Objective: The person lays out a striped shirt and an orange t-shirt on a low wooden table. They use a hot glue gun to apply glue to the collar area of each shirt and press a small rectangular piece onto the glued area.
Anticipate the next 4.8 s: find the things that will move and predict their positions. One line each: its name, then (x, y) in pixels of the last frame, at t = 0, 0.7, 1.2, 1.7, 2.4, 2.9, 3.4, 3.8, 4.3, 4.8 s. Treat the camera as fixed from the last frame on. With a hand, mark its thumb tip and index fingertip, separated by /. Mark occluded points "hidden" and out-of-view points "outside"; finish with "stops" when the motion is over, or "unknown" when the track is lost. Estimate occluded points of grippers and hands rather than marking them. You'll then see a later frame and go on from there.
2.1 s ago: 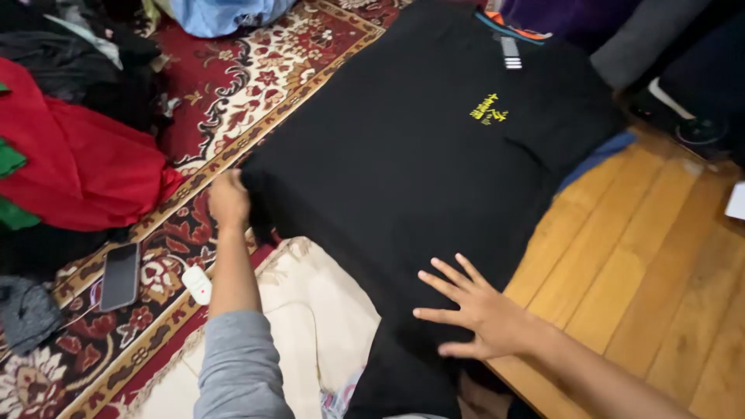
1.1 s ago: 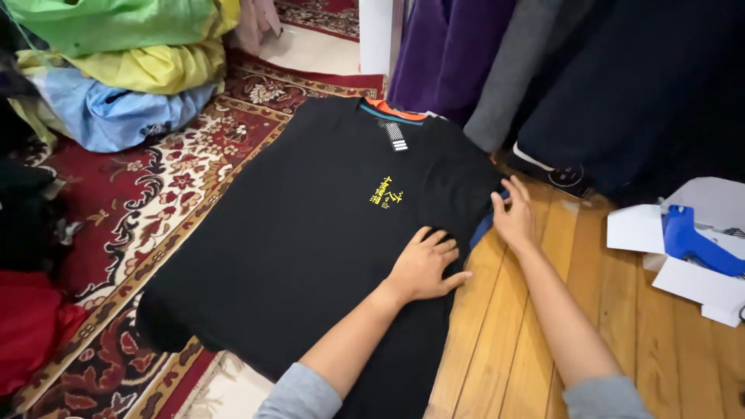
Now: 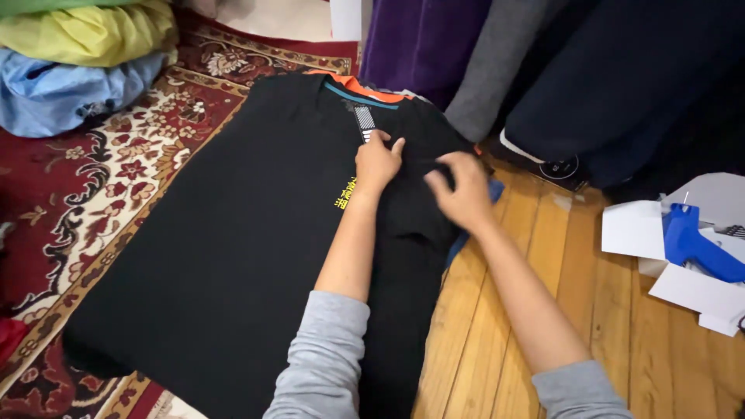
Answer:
black t-shirt with yellow print: (277, 239) (291, 256) (291, 259) (264, 250) stops
black and white striped shirt: hidden hidden outside outside outside outside outside outside outside (511, 353)
left hand: (402, 140)/(387, 140) (397, 199)/(385, 190) (411, 197)/(409, 183) (478, 193)/(480, 168) (414, 223)/(393, 195) (524, 326)/(521, 295) outside outside outside (385, 230)/(378, 221)
right hand: (430, 174)/(437, 161) (437, 211)/(437, 192) (422, 270)/(428, 251) (460, 225)/(463, 217) (460, 247)/(467, 232) (548, 333)/(554, 317) outside outside outside (551, 359)/(546, 318)

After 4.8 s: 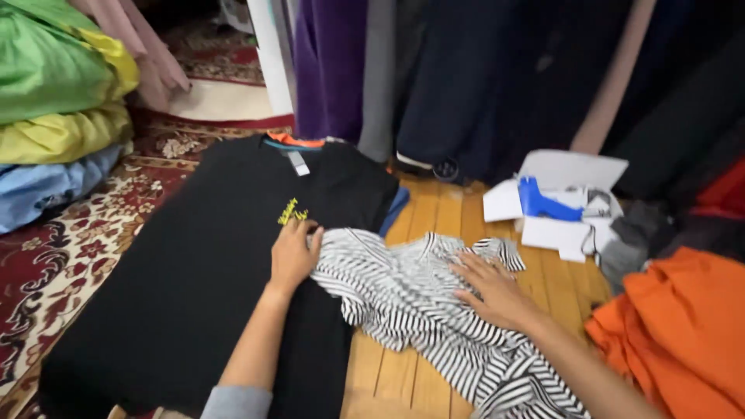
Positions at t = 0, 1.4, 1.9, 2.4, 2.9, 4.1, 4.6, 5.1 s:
black and white striped shirt: (431, 303) (443, 322) (482, 324) (461, 301) (468, 266) (470, 288) (465, 312) (458, 324)
left hand: (322, 231)/(316, 227) (334, 220)/(339, 215) (352, 255)/(332, 257) (386, 246)/(393, 228) (350, 209)/(360, 195) (379, 263)/(387, 263) (402, 275)/(398, 271) (400, 256)/(400, 249)
right hand: (455, 295)/(448, 269) (463, 276)/(457, 254) (615, 279)/(609, 285) (559, 270)/(559, 259) (606, 275)/(599, 253) (555, 351)/(527, 327) (513, 312)/(513, 315) (534, 290)/(530, 284)

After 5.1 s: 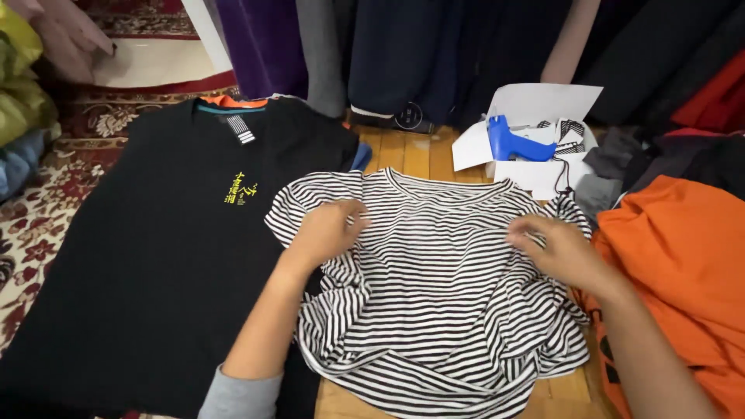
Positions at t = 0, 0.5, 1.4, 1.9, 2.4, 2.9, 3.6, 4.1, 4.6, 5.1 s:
black and white striped shirt: (433, 285) (434, 308) (430, 295) stops
left hand: (365, 221)/(365, 213) (279, 214)/(283, 214) (405, 249)/(397, 208) (416, 207)/(414, 197) (422, 193)/(422, 189) (417, 201)/(423, 194) (420, 193)/(425, 182) (425, 225)/(428, 209) (428, 234)/(427, 224) (432, 235)/(432, 227)
right hand: (510, 239)/(506, 233) (558, 253)/(552, 258) (465, 256)/(468, 217) (436, 207)/(438, 198) (438, 197)/(439, 185) (445, 191)/(441, 182) (429, 201)/(429, 186) (443, 216)/(437, 207) (449, 207)/(445, 204) (449, 225)/(445, 221)

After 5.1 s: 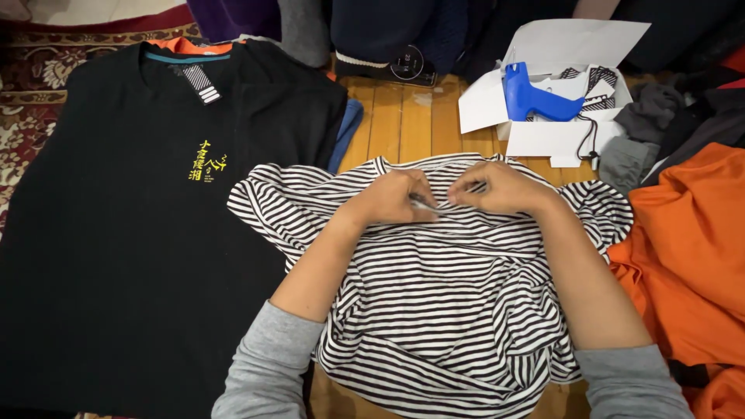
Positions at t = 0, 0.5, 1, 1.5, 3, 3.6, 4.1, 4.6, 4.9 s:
blue tagging gun: (532, 99) (532, 99) (532, 99) (532, 99) (532, 99) (523, 96) (602, 73) (613, 185) (625, 182)
left hand: (434, 216)/(435, 207) (428, 211)/(427, 182) (427, 216)/(428, 180) (371, 163)/(361, 156) (391, 172)/(391, 163) (389, 171)/(393, 162) (388, 174)/(392, 164) (510, 152)/(515, 144) (577, 113)/(582, 108)
right hand: (455, 204)/(449, 198) (442, 193)/(439, 189) (444, 183)/(447, 175) (500, 173)/(501, 161) (478, 196)/(480, 167) (531, 114)/(529, 82) (598, 109)/(618, 61) (593, 162)/(583, 165) (609, 160)/(595, 163)

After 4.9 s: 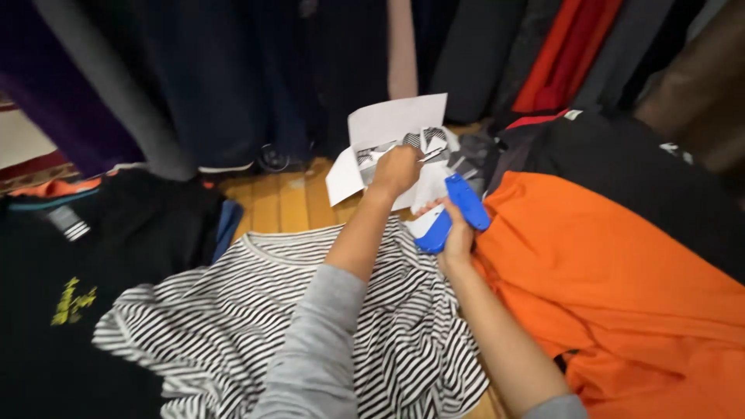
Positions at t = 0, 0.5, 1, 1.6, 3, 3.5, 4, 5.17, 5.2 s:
black and white striped shirt: (297, 326) (297, 326) (297, 326) (297, 326) (297, 326) (297, 326) (318, 345) (285, 341) (285, 340)
blue tagging gun: (454, 213) (455, 207) (450, 210) (445, 211) (331, 266) (350, 252) (347, 252) (361, 254) (361, 253)
small black and white patterned tag: hidden hidden (420, 134) (386, 122) (291, 254) (322, 241) (319, 241) (330, 259) (329, 258)
left hand: (419, 164)/(421, 159) (428, 148)/(426, 152) (411, 141)/(422, 135) (380, 118)/(377, 114) (297, 248)/(294, 236) (283, 227)/(291, 218) (306, 234)/(303, 226) (296, 250)/(302, 229) (296, 250)/(302, 229)
right hand: (441, 198)/(434, 202) (442, 196)/(435, 199) (435, 199)/(430, 201) (427, 200)/(424, 201) (311, 257)/(331, 249) (348, 231)/(341, 244) (345, 235)/(340, 247) (355, 245)/(354, 250) (355, 245)/(354, 250)

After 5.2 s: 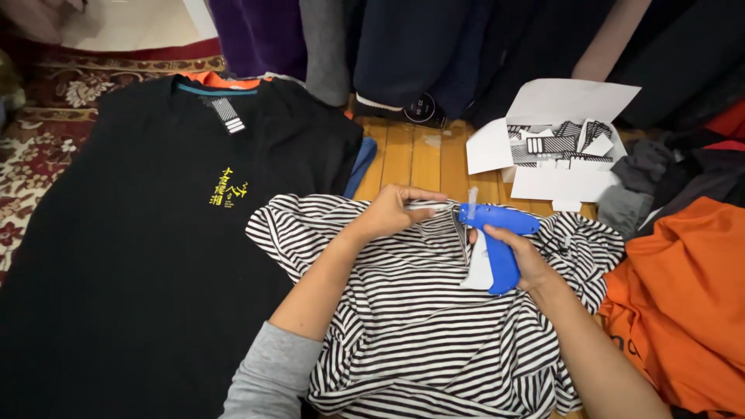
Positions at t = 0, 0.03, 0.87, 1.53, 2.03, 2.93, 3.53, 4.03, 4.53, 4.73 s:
blue tagging gun: (496, 239) (496, 237) (495, 240) (498, 243) (501, 243) (524, 219) (558, 194) (549, 134) (551, 149) (551, 149)
small black and white patterned tag: (460, 233) (460, 231) (459, 233) (461, 241) (459, 242) (443, 209) (443, 209) (443, 209) (443, 209) (435, 234)
left hand: (435, 214)/(449, 195) (436, 214)/(449, 195) (437, 216)/(451, 199) (454, 220)/(457, 206) (465, 220)/(466, 207) (397, 193)/(388, 167) (372, 200)/(367, 183) (368, 190)/(366, 175) (333, 199)/(321, 192) (307, 207)/(304, 190)
right hand: (484, 226)/(472, 229) (484, 226)/(472, 229) (475, 229)/(468, 232) (482, 231)/(471, 235) (498, 220)/(473, 252) (510, 190)/(491, 211) (535, 192)/(538, 179) (568, 158)/(565, 119) (542, 236)/(553, 219) (586, 245)/(590, 234)

